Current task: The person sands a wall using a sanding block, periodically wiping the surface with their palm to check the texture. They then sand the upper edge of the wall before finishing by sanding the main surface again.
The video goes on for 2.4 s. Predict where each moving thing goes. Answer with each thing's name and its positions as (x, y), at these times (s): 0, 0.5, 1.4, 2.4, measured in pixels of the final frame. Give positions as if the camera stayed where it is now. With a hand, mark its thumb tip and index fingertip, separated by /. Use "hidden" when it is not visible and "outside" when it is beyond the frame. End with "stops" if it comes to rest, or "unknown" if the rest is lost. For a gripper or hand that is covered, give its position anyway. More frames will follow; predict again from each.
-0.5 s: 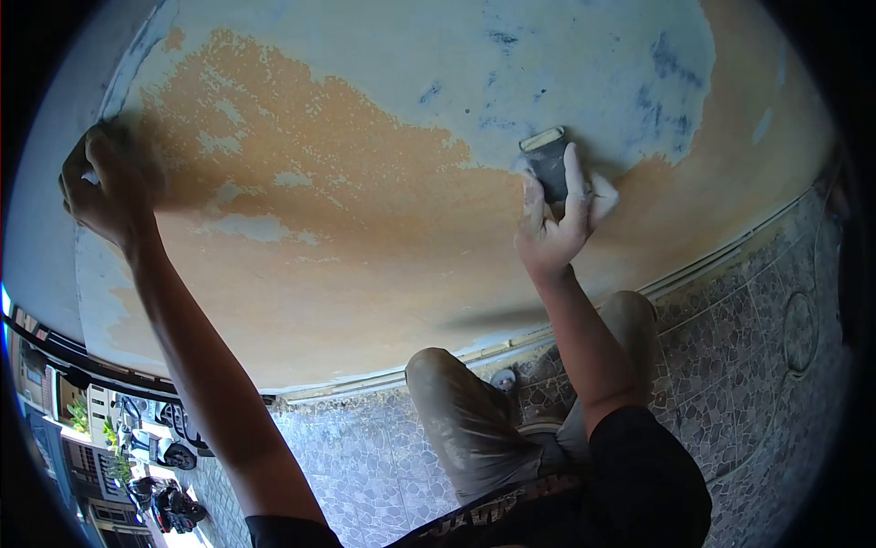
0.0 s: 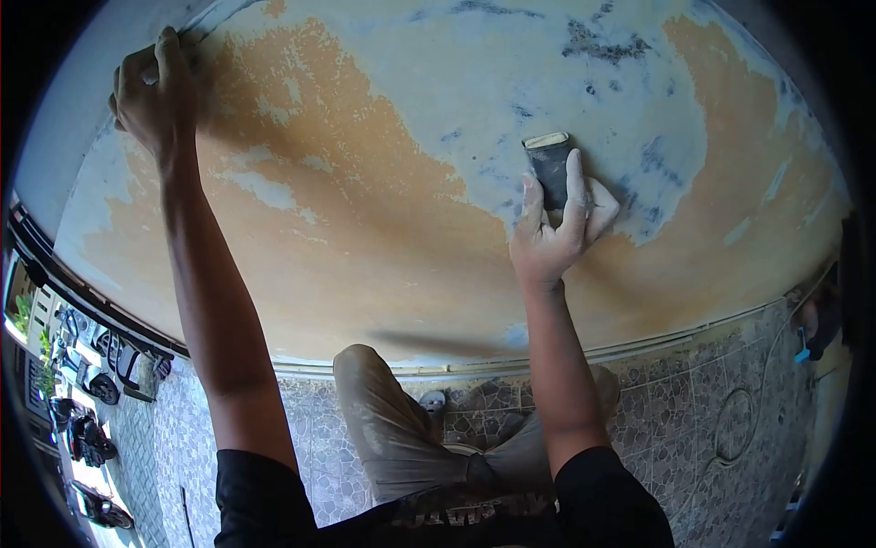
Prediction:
dark sanding block: (549, 167) (560, 159) (448, 236) (466, 254)
left hand: (174, 33)/(160, 52) (242, 97)/(194, 70) (400, 308)/(362, 286) (402, 306)/(355, 286)
right hand: (518, 176)/(564, 152) (534, 165)/(580, 144) (439, 247)/(458, 226) (457, 264)/(476, 245)

